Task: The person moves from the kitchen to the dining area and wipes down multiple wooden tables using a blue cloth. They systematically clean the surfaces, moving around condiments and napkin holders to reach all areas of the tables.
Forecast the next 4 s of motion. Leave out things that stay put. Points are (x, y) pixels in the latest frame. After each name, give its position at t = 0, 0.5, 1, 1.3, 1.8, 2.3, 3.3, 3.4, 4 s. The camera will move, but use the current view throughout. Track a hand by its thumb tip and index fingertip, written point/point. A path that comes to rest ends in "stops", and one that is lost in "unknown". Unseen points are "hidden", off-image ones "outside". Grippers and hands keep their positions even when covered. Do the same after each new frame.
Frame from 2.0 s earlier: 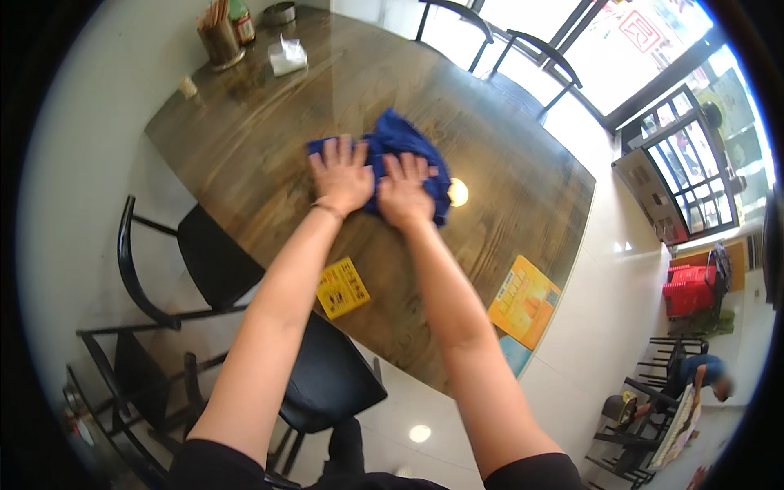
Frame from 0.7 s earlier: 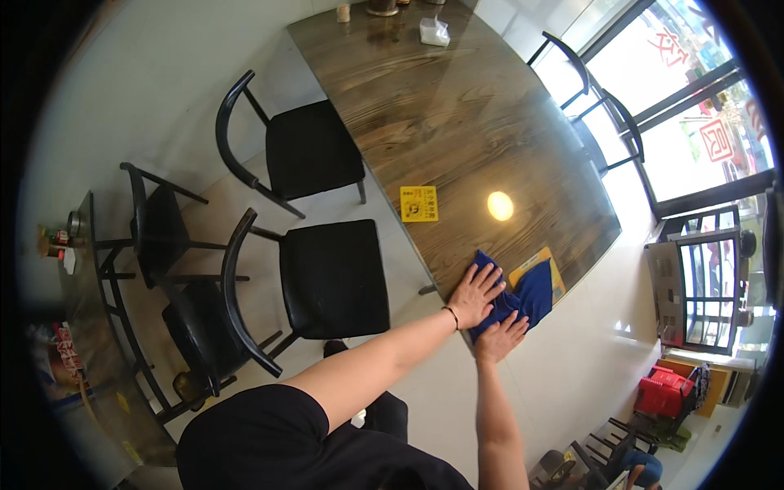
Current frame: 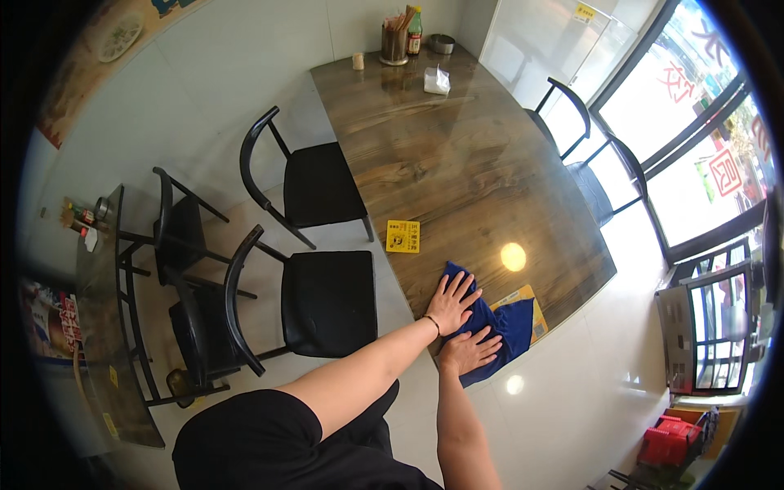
blue cloth: (492, 326) (483, 324) (470, 330) (429, 238) (393, 151) (518, 253) (453, 338) (452, 336) (395, 166)
left hand: (469, 313)/(479, 291) (463, 311)/(451, 278) (448, 312)/(463, 285) (395, 215)/(400, 187) (368, 137)/(353, 122) (518, 247)/(532, 227) (438, 314)/(460, 309) (436, 310)/(458, 305) (372, 147)/(373, 128)
right hand: (468, 334)/(490, 329) (459, 327)/(479, 325) (436, 325)/(460, 323) (397, 224)/(414, 214) (370, 151)/(380, 137) (493, 249)/(515, 254) (412, 314)/(437, 320) (410, 311)/(435, 316) (355, 170)/(371, 154)

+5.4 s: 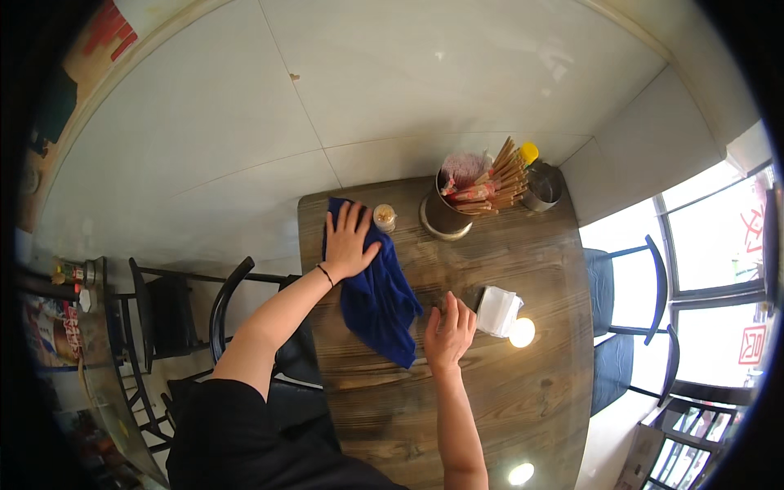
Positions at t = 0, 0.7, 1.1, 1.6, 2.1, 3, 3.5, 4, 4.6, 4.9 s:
blue cloth: (374, 288) (357, 275) (362, 286) (439, 334) (488, 291) (533, 260) (557, 363) (537, 479) (484, 486) (509, 375)
clear napkin holder with white napkins: (497, 311) (497, 311) (497, 311) (509, 310) (536, 349) (526, 404) (496, 483) outside outside outside
left hand: (377, 245)/(368, 212) (350, 222)/(357, 195) (351, 280)/(338, 253) (457, 323)/(475, 293) (496, 264)/(484, 234) (557, 230)/(557, 206) (578, 353)/(588, 334) (542, 488)/(561, 478) (489, 481)/(512, 476) (514, 352)/(533, 328)
right hand: (438, 309)/(452, 293) (439, 227)/(471, 214) (452, 264)/(497, 248) (486, 320)/(533, 318) (510, 352)/(559, 363) (500, 406)/(539, 424) (479, 476)/outside outside outside (472, 487)/outside

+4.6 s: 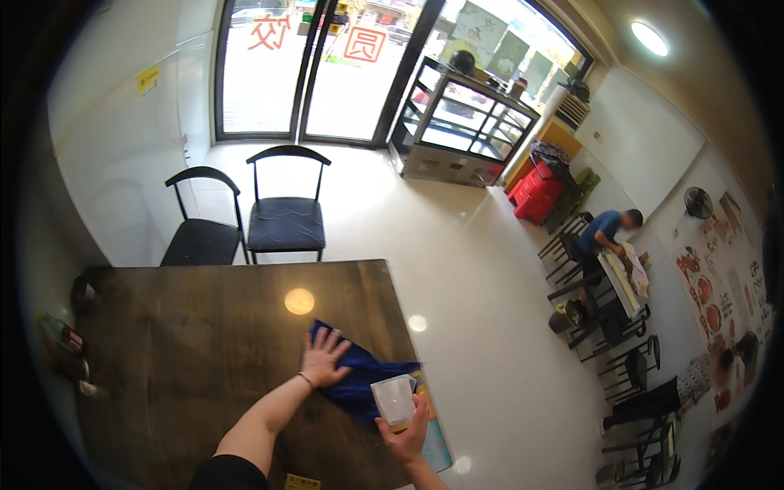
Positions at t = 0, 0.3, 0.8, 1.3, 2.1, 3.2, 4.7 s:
blue cloth: (355, 374) (218, 349) (175, 385) (410, 371) (218, 435) (236, 311) (131, 443)
clear napkin holder with white napkins: (394, 399) (298, 381) (291, 419) (450, 446) (278, 409) (300, 407) (120, 387)
left hand: (347, 369)/(344, 343) (194, 343)/(177, 323) (170, 407)/(151, 408) (400, 373)/(382, 349) (199, 434)/(173, 418) (241, 289)/(222, 272) (104, 439)/(91, 430)
right hand: (377, 420)/(421, 395) (294, 405)/(320, 371) (290, 441)/(314, 408) (428, 462)/(469, 443) (286, 434)/(297, 391) (297, 432)/(323, 398) (136, 411)/(121, 369)

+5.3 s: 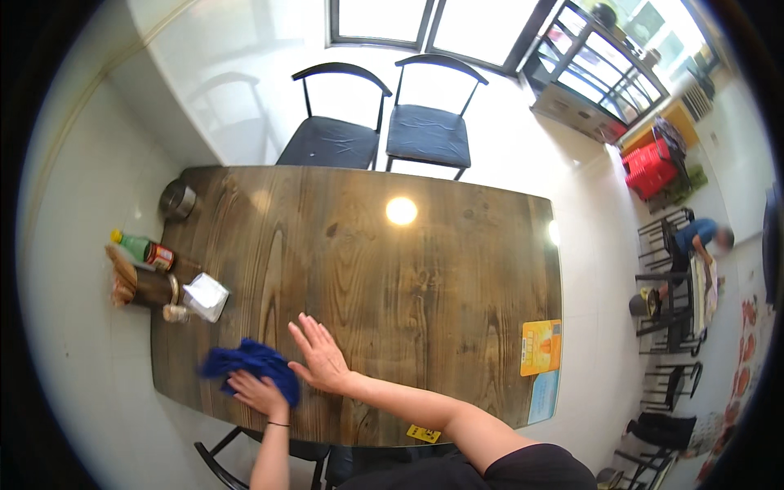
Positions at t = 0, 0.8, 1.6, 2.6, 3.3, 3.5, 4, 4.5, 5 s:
blue cloth: (254, 370) (426, 200) (526, 217) (509, 383) (254, 358) (252, 359) (467, 370) (500, 371) (508, 369)
left hand: (261, 378)/(237, 369) (428, 219)/(429, 196) (531, 224)/(532, 204) (487, 395)/(494, 373) (245, 378)/(225, 359) (248, 373)/(224, 359) (459, 381)/(453, 358) (503, 385)/(505, 361) (517, 364)/(512, 344)
right hand: (293, 362)/(293, 323) (429, 217)/(435, 206) (531, 227)/(538, 219) (475, 407)/(491, 387) (255, 404)/(246, 371) (268, 404)/(256, 374) (449, 408)/(463, 382) (500, 402)/(505, 381) (522, 375)/(517, 358)

